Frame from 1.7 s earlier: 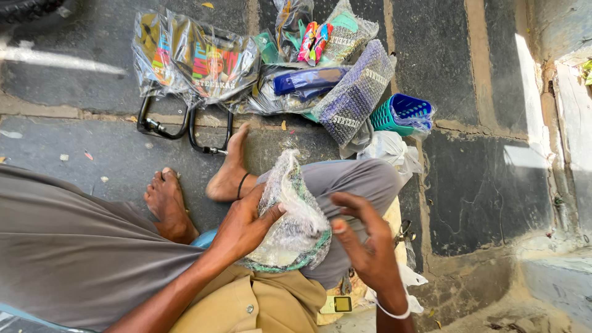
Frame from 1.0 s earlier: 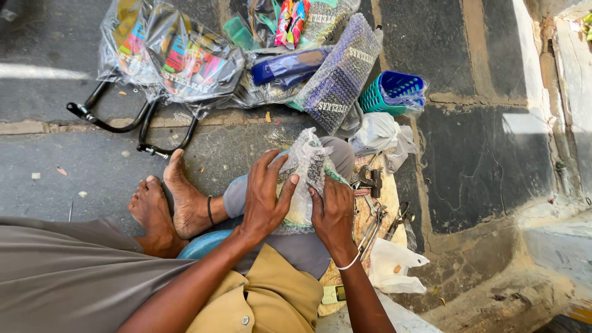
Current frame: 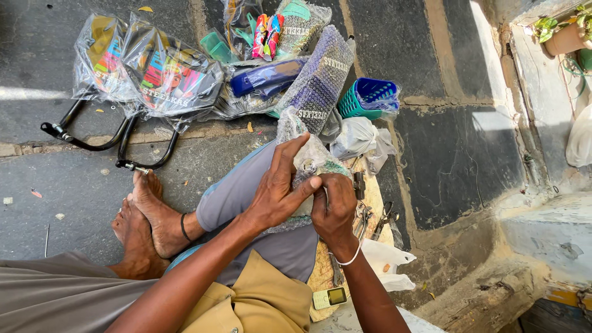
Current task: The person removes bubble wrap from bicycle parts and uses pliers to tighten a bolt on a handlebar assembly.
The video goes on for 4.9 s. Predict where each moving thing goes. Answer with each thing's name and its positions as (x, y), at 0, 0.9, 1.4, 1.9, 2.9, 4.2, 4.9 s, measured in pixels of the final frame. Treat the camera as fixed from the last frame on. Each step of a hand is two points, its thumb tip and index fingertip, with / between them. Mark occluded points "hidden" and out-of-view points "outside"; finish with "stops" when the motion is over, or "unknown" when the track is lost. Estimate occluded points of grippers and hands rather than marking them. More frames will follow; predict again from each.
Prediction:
bubble-wrapped bicycle seat with black post: (310, 168) (306, 181) (307, 181) (305, 183) (300, 186) (283, 182) (282, 177)
left hand: (316, 181)/(303, 139) (316, 187)/(310, 164) (313, 188)/(309, 154) (296, 188)/(302, 164) (290, 180)/(297, 163) (280, 181)/(264, 163) (281, 177)/(269, 157)
right hand: (321, 184)/(320, 181) (329, 160)/(327, 163) (317, 191)/(316, 185) (318, 189)/(324, 173) (313, 188)/(327, 172) (387, 183)/(388, 179) (337, 206)/(344, 206)

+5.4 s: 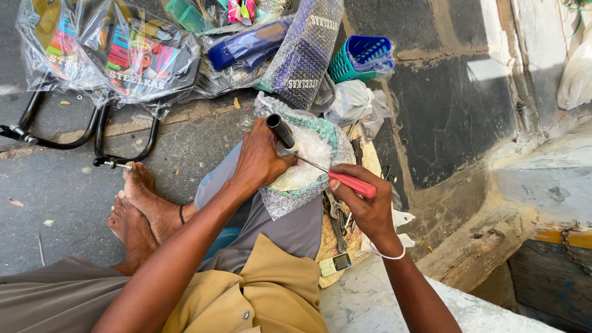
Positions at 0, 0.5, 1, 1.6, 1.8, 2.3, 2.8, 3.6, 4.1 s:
red-handled screwdriver: (337, 177) (368, 169) (348, 191) (343, 191) (345, 186) (336, 192) stops
left hand: (298, 162)/(285, 140) (309, 161)/(288, 142) stops
right hand: (337, 181)/(336, 167) (376, 179)/(365, 167) (355, 199)/(353, 185) (343, 200)/(352, 184) (356, 183)/(346, 187) (345, 184)/(334, 189) (341, 195)/(343, 185) (343, 200)/(342, 182) (339, 199)/(339, 180)

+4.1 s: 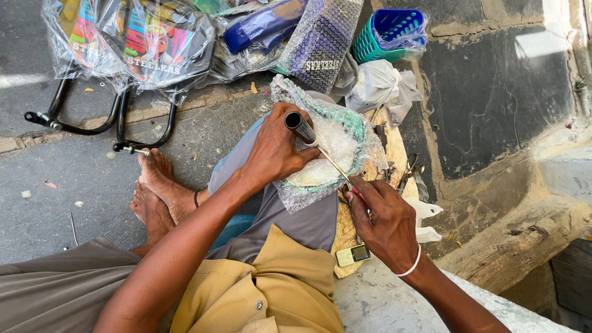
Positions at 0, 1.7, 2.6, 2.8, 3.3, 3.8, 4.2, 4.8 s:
bubble-wrapped bicycle seat with black post: (321, 146) hidden (294, 162) stops
red-handled screwdriver: (352, 186) (217, 196) (324, 197) (318, 191) (330, 198) (331, 196) (321, 193) (324, 196)
right hand: (352, 195)/(352, 175) (227, 212)/(229, 205) (323, 206)/(322, 185) (325, 208)/(320, 187) (322, 207)/(323, 193) (330, 194)/(325, 190) (322, 202)/(325, 187) (322, 203)/(323, 187)

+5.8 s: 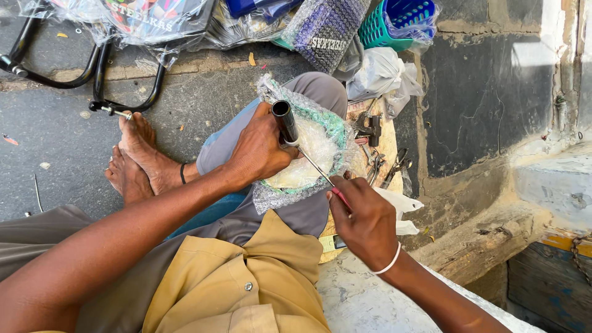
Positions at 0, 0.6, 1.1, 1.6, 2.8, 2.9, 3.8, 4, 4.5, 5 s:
bubble-wrapped bicycle seat with black post: (303, 146) (305, 146) (303, 146) (304, 145) (302, 138) (300, 138) (78, 107) (176, 122) (199, 128) (219, 109)
red-handled screwdriver: (334, 189) (336, 189) (329, 196) (334, 190) (328, 187) (327, 186) (240, 105) hidden hidden hidden
left hand: (295, 150)/(291, 134) (299, 150)/(288, 132) (297, 153)/(286, 136) (296, 153)/(283, 134) (293, 145)/(284, 127) (292, 143)/(286, 125) (48, 92)/(25, 81) (118, 116)/(107, 90) (170, 110)/(170, 99) (123, 129)/(123, 110)
right hand: (330, 196)/(333, 180) (334, 194)/(336, 185) (325, 199)/(330, 184) (334, 195)/(334, 187) (322, 192)/(325, 179) (324, 190)/(324, 180) (234, 104)/(239, 99) (217, 71)/(181, 79) (216, 90)/(224, 93) (250, 109)/(253, 94)

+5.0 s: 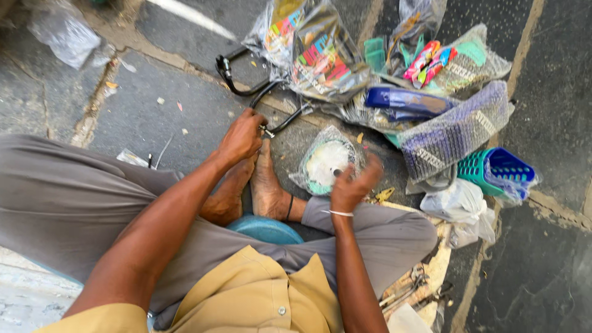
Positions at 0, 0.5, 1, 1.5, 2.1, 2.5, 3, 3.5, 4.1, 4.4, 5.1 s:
small silver bolt: (268, 132) (278, 139) (276, 139) (277, 140) (279, 138) (279, 140) (282, 142) stops
left hand: (257, 134)/(266, 122) (269, 144)/(272, 138) stops
right hand: (348, 167)/(357, 158) (289, 141)/(287, 144) (286, 145)/(286, 143) (286, 144)/(286, 141) (288, 144)/(287, 142) (289, 144)/(287, 143) (290, 144)/(287, 145) (290, 145)/(286, 148) (291, 148)/(289, 145) (290, 147)/(288, 145) (289, 142)/(285, 149)

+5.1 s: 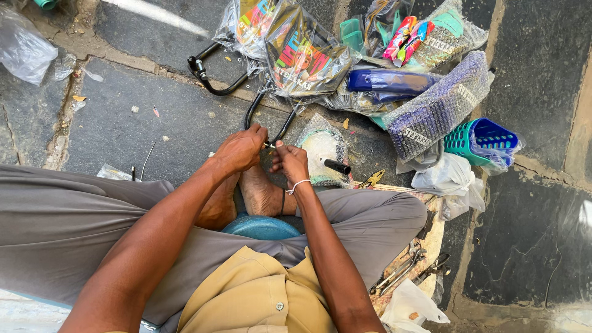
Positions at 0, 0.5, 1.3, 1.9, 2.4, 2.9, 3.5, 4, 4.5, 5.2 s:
bubble-wrapped bicycle seat with black post: (322, 153) (322, 153) (322, 153) (322, 153) (322, 153) (322, 153) (322, 153) (322, 153) (318, 151) (334, 122)
plastic-wrapped colorful backrest with black U-shaped frame: (299, 72) (300, 69) (301, 69) (299, 69) (300, 73) (300, 73) (293, 70) (301, 70) (272, 120) (261, 124)
small silver bolt: (272, 146) (271, 145) (272, 145) (283, 144) (293, 120) hidden hidden hidden (358, 158) hidden
left hand: (254, 151)/(260, 138) (257, 148)/(260, 137) (259, 147)/(261, 137) (260, 139)/(260, 132) (282, 117)/(285, 115) (299, 149)/(299, 143) (258, 146)/(240, 118) (283, 113)/(270, 99) (303, 106)/(305, 65) (308, 111)/(324, 77)
right hand: (277, 143)/(274, 150) (278, 141)/(275, 150) (279, 141)/(277, 148) (292, 144)/(292, 140) (293, 124)/(301, 112) (300, 127)/(292, 133) (351, 155)/(351, 153) (344, 152)/(345, 147) (327, 178)/(344, 158) (338, 144)/(356, 124)

